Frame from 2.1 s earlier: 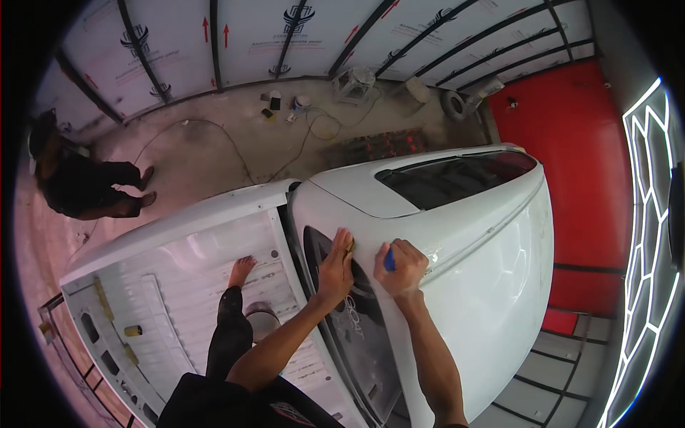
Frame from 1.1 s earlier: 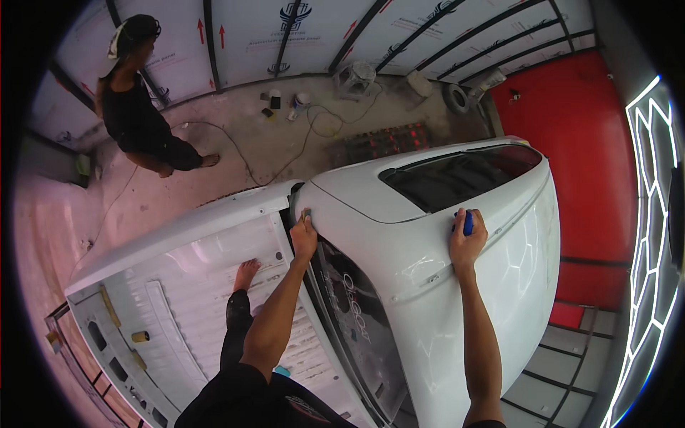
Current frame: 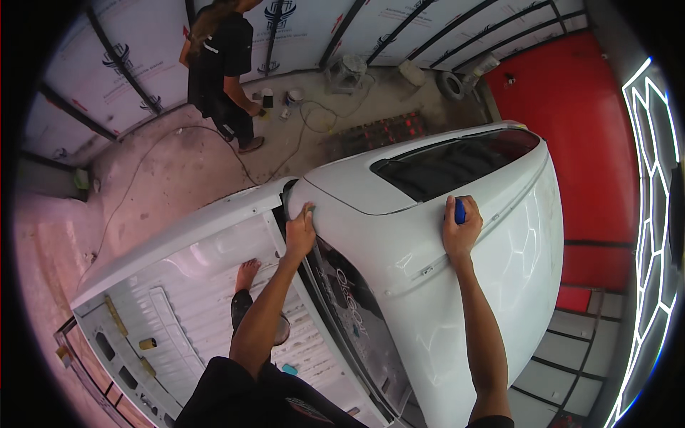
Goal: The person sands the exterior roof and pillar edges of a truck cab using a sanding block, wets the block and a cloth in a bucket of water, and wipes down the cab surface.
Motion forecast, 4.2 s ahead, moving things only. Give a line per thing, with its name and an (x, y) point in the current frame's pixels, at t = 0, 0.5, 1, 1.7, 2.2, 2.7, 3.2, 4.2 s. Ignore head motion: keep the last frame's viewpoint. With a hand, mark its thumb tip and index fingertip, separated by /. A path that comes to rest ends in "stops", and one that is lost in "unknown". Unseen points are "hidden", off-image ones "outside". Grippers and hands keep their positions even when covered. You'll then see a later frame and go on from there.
sanding block wrapped in grey sandpaper: (310, 211) (320, 231) (292, 207) (301, 223) (298, 218) (311, 234) (285, 210) (367, 232)
left hand: (310, 213)/(311, 204) (317, 236)/(316, 220) (292, 209)/(294, 201) (302, 228)/(304, 217) (298, 221)/(298, 215) (309, 237)/(311, 230) (287, 214)/(289, 211) (366, 236)/(372, 220)

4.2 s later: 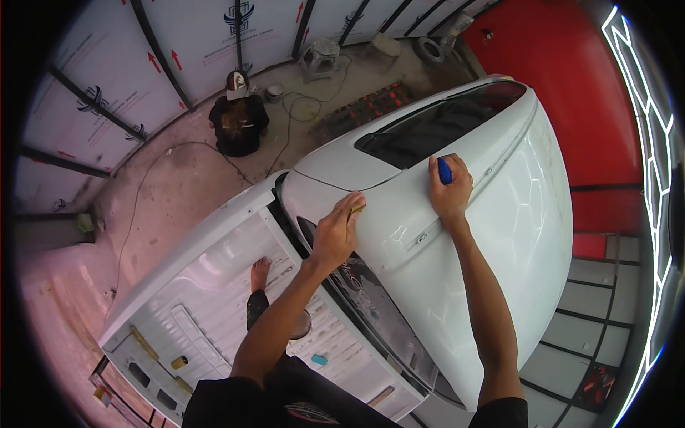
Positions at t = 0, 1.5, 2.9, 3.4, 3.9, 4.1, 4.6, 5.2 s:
sanding block wrapped in grey sandpaper: (355, 210) (356, 190) (346, 194) (411, 206) (353, 209) (315, 188) (345, 213) (293, 181)
blue cloth: (444, 170) (437, 170) (436, 175) (438, 173) (441, 182) (439, 181) (444, 192) (439, 188)
left hand: (356, 214)/(358, 197) (360, 193)/(352, 198) (349, 196)/(343, 201) (413, 209)/(406, 194) (350, 208)/(350, 202) (321, 191)/(319, 192) (346, 219)/(347, 209) (295, 180)/(293, 187)
right hand: (431, 158)/(437, 168) (426, 159)/(433, 169) (425, 161)/(432, 172) (424, 164)/(432, 173) (428, 171)/(435, 180) (427, 171)/(434, 179) (430, 182)/(437, 186) (424, 178)/(432, 184)

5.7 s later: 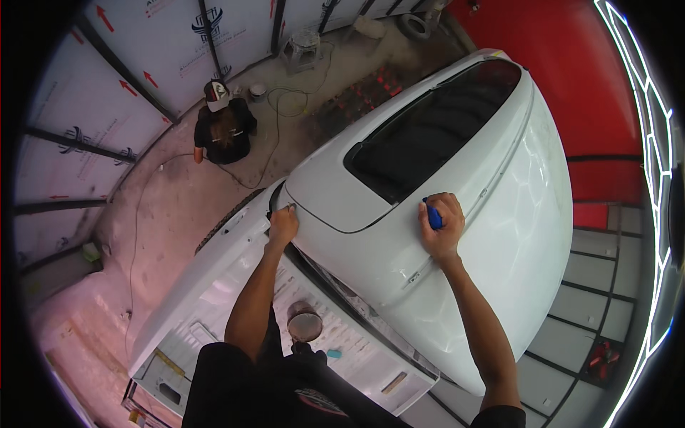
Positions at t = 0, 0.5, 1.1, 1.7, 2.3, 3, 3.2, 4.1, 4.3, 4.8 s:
sanding block wrapped in grey sandpaper: (291, 208) (312, 213) (309, 210) (359, 233) (373, 222) (357, 238) (368, 257) (379, 237) (380, 279) (355, 276)
blue cloth: (435, 216) (439, 216) (449, 221) (434, 210) (428, 202) (420, 197) (425, 197) (411, 189) (421, 193) (426, 195)
left hand: (294, 209)/(295, 212) (313, 214)/(312, 217) (311, 212)/(315, 210) (355, 239)/(364, 227) (369, 225)/(372, 210) (359, 236)/(361, 223) (369, 259)/(373, 243) (374, 249)/(384, 231) (378, 283)/(384, 263) (356, 278)/(352, 258)
right hand: (419, 206)/(428, 213) (427, 206)/(435, 212) (435, 209)/(443, 215) (421, 200)/(429, 207) (417, 193)/(425, 201) (411, 189)/(419, 194) (416, 190)/(422, 195) (403, 183)/(407, 185) (413, 187)/(418, 191) (417, 190)/(423, 196)

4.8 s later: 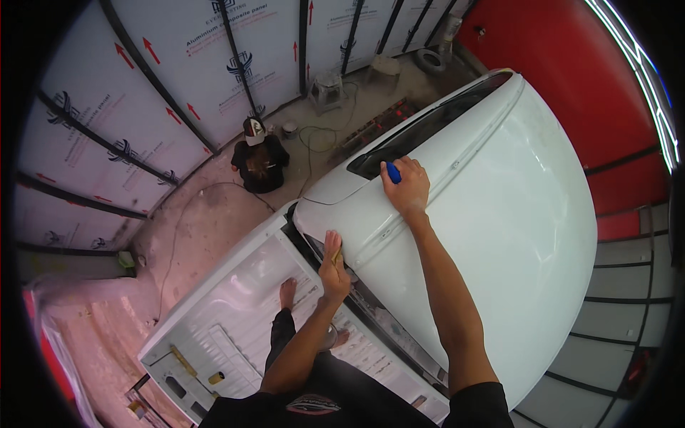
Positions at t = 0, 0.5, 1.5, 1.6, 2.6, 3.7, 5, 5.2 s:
sanding block wrapped in grey sandpaper: (337, 253) (309, 216) (260, 337) (259, 338) (238, 293) (409, 313) hidden hidden
blue cloth: (393, 172) (400, 171) (319, 208) (319, 207) (326, 230) (294, 397) (321, 377) (312, 368)
left hand: (337, 254)/(334, 236) (308, 217)/(310, 213) (255, 327)/(262, 331) (253, 329)/(260, 333) (240, 283)/(245, 288) (401, 316)/(409, 316) (400, 289)/(413, 308) (399, 293)/(411, 312)
right hand: (382, 168)/(391, 175) (388, 167)/(397, 169) (308, 232)/(312, 213) (307, 230)/(310, 212) (319, 257)/(313, 242) (304, 402)/(299, 397) (329, 381)/(326, 373) (325, 369)/(318, 365)

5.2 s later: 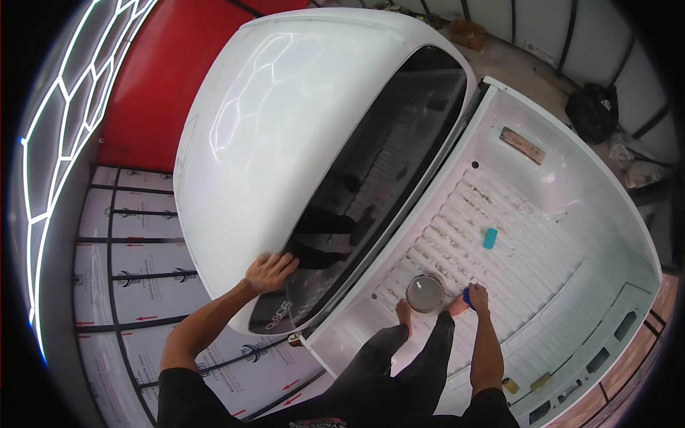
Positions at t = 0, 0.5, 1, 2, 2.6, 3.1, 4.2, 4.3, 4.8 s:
blue cloth: (467, 296) (458, 309) (431, 317) (424, 316) (466, 286) (501, 237) (505, 213) (501, 209) (488, 228)
small round bucket: (425, 292) (425, 292) (425, 292) (418, 294) (467, 254) (508, 199) (513, 173) (508, 168) (488, 186)
left hand: (281, 276)/(294, 261) (274, 282)/(290, 267) (260, 287)/(276, 269) (245, 290)/(252, 273) (272, 290)/(281, 276) (288, 308)/(293, 291) (368, 313)/(367, 300) (367, 314)/(370, 302) (380, 340)/(379, 332)
right hand: (467, 283)/(466, 288) (458, 298)/(461, 300) (438, 303)/(447, 300) (451, 297)/(467, 293) (470, 273)/(473, 279) (509, 222)/(506, 233) (507, 199)/(504, 204) (509, 195)/(504, 200) (501, 207)/(501, 210)

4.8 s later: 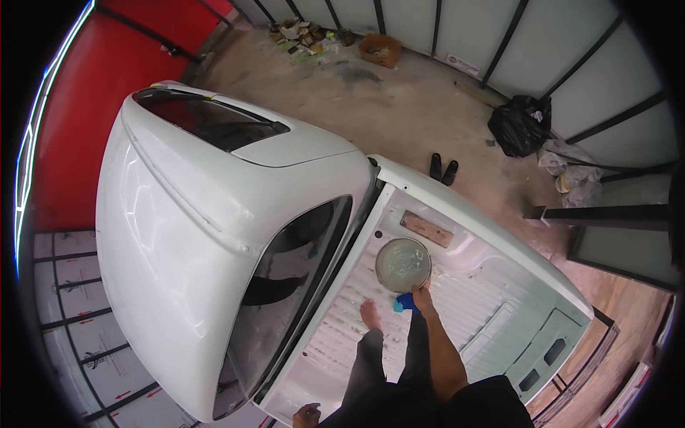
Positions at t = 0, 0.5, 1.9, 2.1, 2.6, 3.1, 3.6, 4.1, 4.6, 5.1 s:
sanding block wrapped in grey sandpaper: hidden hidden (347, 362) (358, 358) (423, 353) (446, 334) (451, 300) (469, 279) (447, 234) (425, 211)
blue cloth: (406, 301) (395, 300) (362, 365) (368, 363) (438, 339) (457, 315) (457, 279) (476, 256) (449, 216) (419, 196)
small round bucket: (404, 265) (389, 271) stops
left hand: (317, 409)/(315, 403) (323, 422)/(320, 415) (354, 353)/(348, 336) (366, 350)/(366, 336) (421, 341)/(427, 342) (439, 325)/(444, 323) (442, 291)/(447, 290) (461, 270)/(467, 268) (440, 228)/(441, 225) (417, 205)/(416, 204)
right hand: (418, 281)/(420, 278) (393, 284)/(397, 289) (351, 346)/(351, 337) (363, 342)/(373, 329) (439, 302)/(442, 291) (442, 217)/(452, 189) (453, 218)/(460, 193) (459, 214)/(463, 189) (461, 205)/(464, 181) (457, 190)/(457, 167)

